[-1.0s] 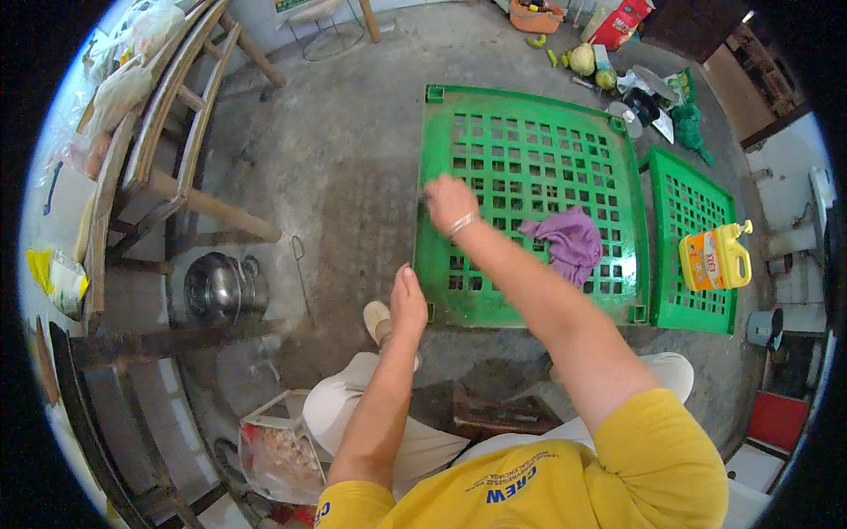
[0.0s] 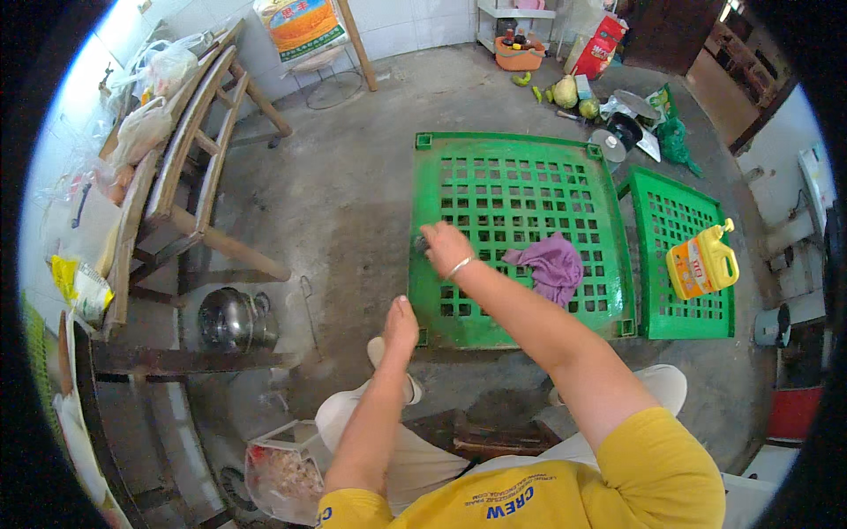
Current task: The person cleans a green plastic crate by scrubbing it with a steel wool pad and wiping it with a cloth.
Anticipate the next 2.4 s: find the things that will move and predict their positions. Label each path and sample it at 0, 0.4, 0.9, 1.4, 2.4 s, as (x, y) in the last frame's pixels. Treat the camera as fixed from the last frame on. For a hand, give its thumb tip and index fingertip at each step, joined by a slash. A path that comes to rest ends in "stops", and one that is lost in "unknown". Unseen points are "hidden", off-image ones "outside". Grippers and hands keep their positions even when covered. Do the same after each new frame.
steel wool pad: (421, 243) (419, 188) (414, 251) (426, 240) (424, 159)
left hand: (403, 297)/(402, 298) (411, 282)/(406, 279) (406, 279)/(405, 277) (412, 273)/(405, 270) (424, 269)/(412, 265)
right hand: (432, 249)/(429, 242) (432, 188)/(428, 186) (427, 257)/(424, 254) (441, 240)/(440, 238) (432, 161)/(431, 158)

